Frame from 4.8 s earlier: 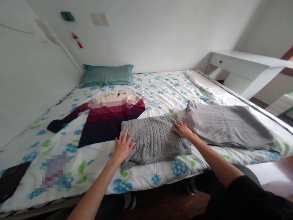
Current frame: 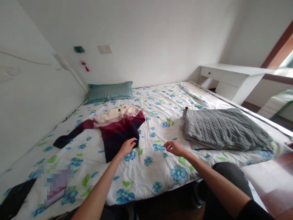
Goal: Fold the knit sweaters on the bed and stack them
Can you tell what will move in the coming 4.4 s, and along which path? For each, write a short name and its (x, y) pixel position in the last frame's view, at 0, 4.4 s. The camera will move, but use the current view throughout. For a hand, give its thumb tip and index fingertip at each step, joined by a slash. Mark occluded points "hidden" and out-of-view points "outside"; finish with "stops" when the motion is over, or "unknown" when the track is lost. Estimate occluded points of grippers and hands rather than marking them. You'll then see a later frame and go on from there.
cream, burgundy and navy striped sweater: (119, 130) (158, 159)
left hand: (137, 142)/(138, 142) (133, 160)/(134, 157)
right hand: (166, 150)/(163, 149) (189, 130)/(188, 130)

